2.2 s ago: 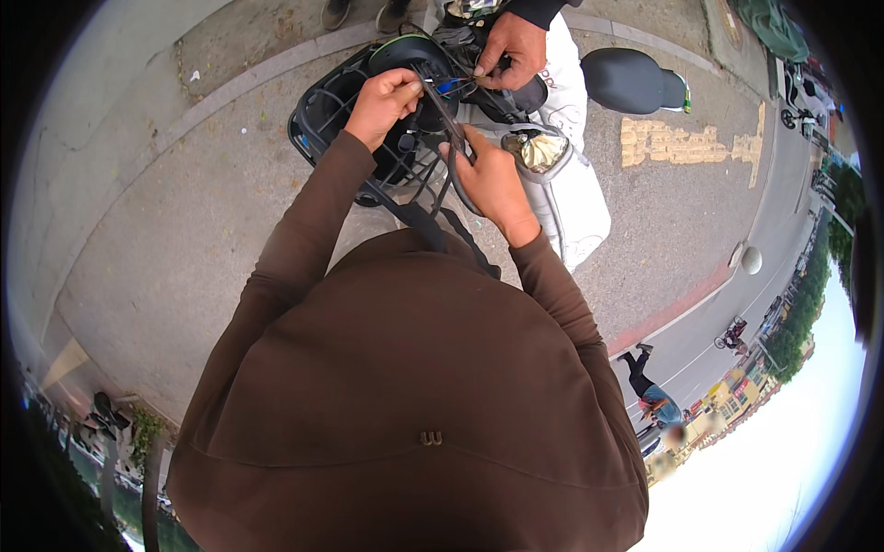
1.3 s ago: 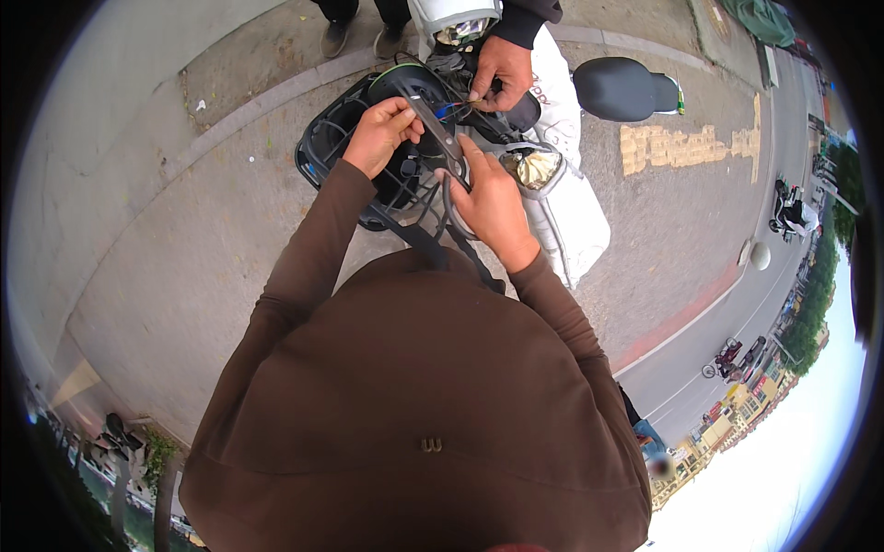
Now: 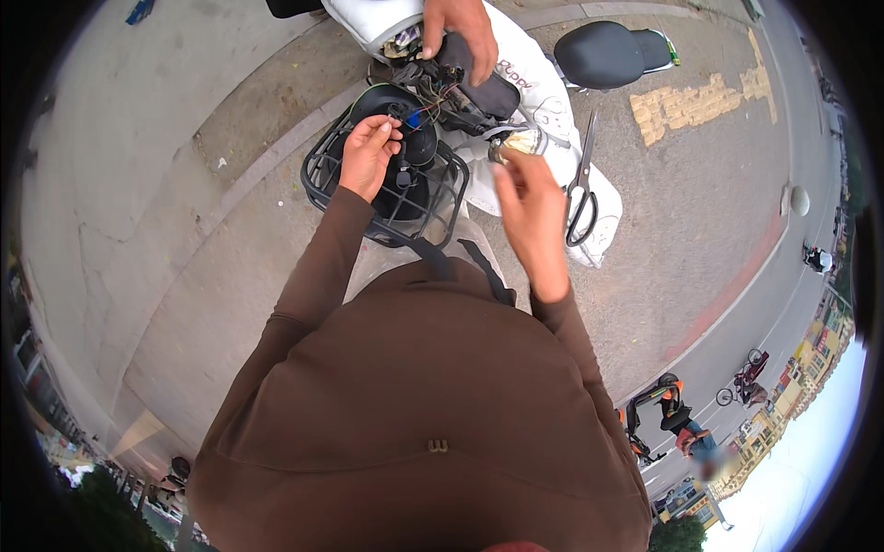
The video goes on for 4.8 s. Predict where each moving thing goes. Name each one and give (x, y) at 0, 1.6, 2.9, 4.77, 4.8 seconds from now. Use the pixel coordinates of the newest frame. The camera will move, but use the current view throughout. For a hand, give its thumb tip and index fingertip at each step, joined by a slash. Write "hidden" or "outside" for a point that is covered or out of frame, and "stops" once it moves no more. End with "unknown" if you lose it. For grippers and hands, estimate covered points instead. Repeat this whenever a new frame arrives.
colored wires with blue connector: (413, 119) (419, 121) (427, 123) (432, 115) (432, 115)
left hand: (387, 126)/(390, 120) (388, 132)/(390, 121) (418, 130)/(418, 124) (419, 121)/(418, 124) (420, 121)/(418, 124)
right hand: (497, 170)/(512, 151) (433, 121)/(431, 119) (428, 132)/(426, 133) (431, 123)/(428, 131) (431, 124)/(429, 132)

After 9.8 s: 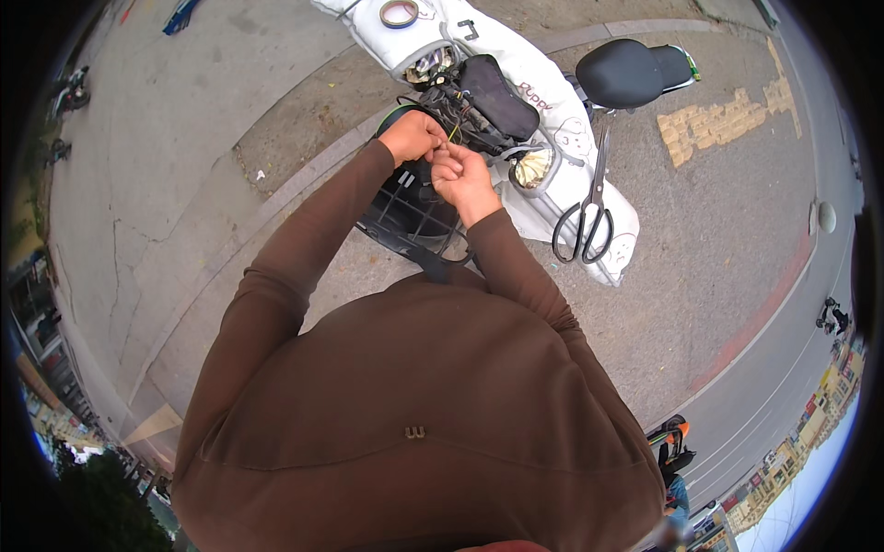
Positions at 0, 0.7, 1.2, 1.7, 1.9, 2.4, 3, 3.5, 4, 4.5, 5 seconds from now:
right hand: (448, 142)/(446, 146) (449, 149)/(454, 150) (449, 157)/(454, 153) (452, 146)/(454, 151) (451, 143)/(448, 151) (447, 152)/(455, 154) (450, 153)/(458, 154) (454, 146)/(448, 153) (448, 149)/(446, 152) (444, 143)/(448, 151) (465, 180)/(459, 186)

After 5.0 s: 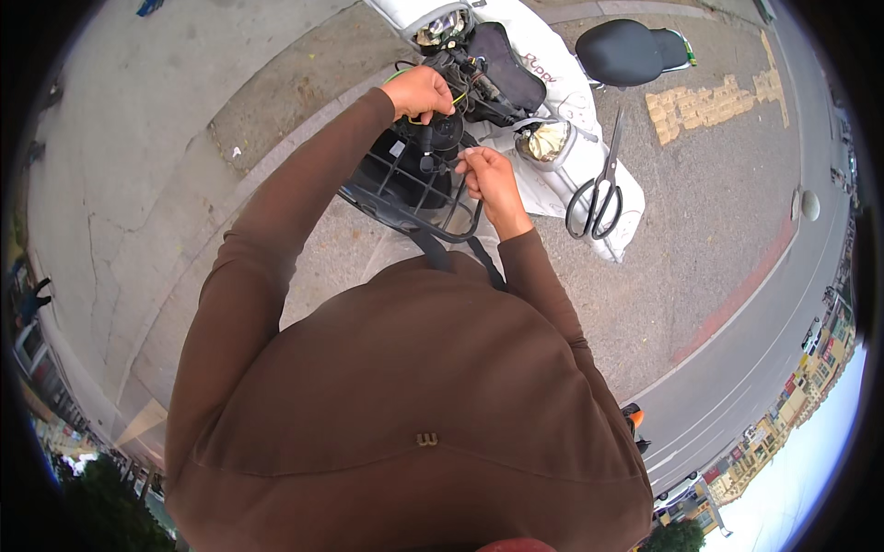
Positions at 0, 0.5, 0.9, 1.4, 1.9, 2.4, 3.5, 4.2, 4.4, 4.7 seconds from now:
green and black headlight housing: (425, 127) (427, 125) (408, 112) (413, 102) (433, 97) (446, 99) (436, 103) (440, 98) (439, 98) (431, 99)
keys with black fob: (427, 163) (427, 163) (427, 163) (427, 163) (466, 181) (478, 173) (464, 177) (465, 170) stops
left hand: (451, 109)/(448, 107) (440, 101)/(441, 102) (345, 117)/(342, 105) (363, 125)/(411, 94) (403, 123)/(425, 89) (416, 119)/(419, 77) (400, 127)/(410, 86) (402, 121)/(415, 81) (401, 121)/(415, 82) (394, 122)/(409, 87)
right hand: (468, 151)/(461, 157) (431, 138)/(439, 138) (440, 141)/(435, 146) (451, 134)/(426, 146) (473, 154)/(450, 163) (488, 154)/(465, 170) (470, 162)/(454, 181) unknown

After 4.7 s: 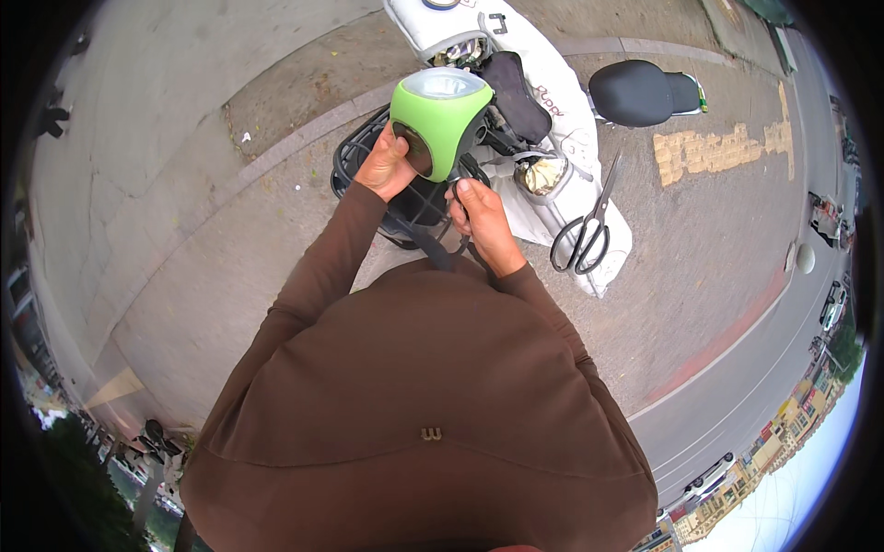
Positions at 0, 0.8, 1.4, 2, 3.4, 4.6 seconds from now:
green and black headlight housing: (439, 121) (426, 150) (430, 147) (447, 141) (438, 148) (438, 148)
keys with black fob: (457, 190) (485, 196) (471, 196) (470, 189) hidden hidden
left hand: (401, 139)/(421, 106) (349, 129)/(389, 110) (414, 136)/(416, 108) (438, 131)/(437, 101) (438, 121)/(437, 120) (452, 142)/(453, 144)
right hand: (461, 182)/(450, 199) (456, 198)/(466, 187) (446, 201)/(457, 188) (447, 192)/(454, 188) (450, 145)/(456, 133) (454, 155)/(457, 160)

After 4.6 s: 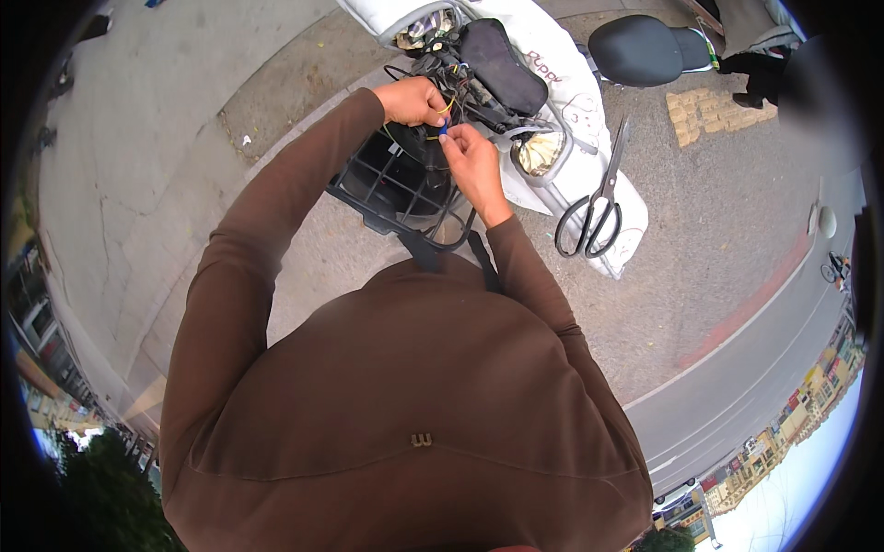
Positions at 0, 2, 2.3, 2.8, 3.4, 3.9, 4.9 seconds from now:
left hand: (441, 124)/(443, 126) (423, 118)/(420, 122) (422, 119)/(416, 119) (435, 125)/(426, 119) (437, 122)/(437, 128) (439, 124)/(435, 124) (440, 111)/(440, 117)
right hand: (444, 138)/(448, 142) (433, 132)/(438, 134) (432, 133)/(438, 136) (438, 128)/(443, 132) (446, 132)/(448, 137) (448, 121)/(447, 133) (454, 119)/(447, 121)

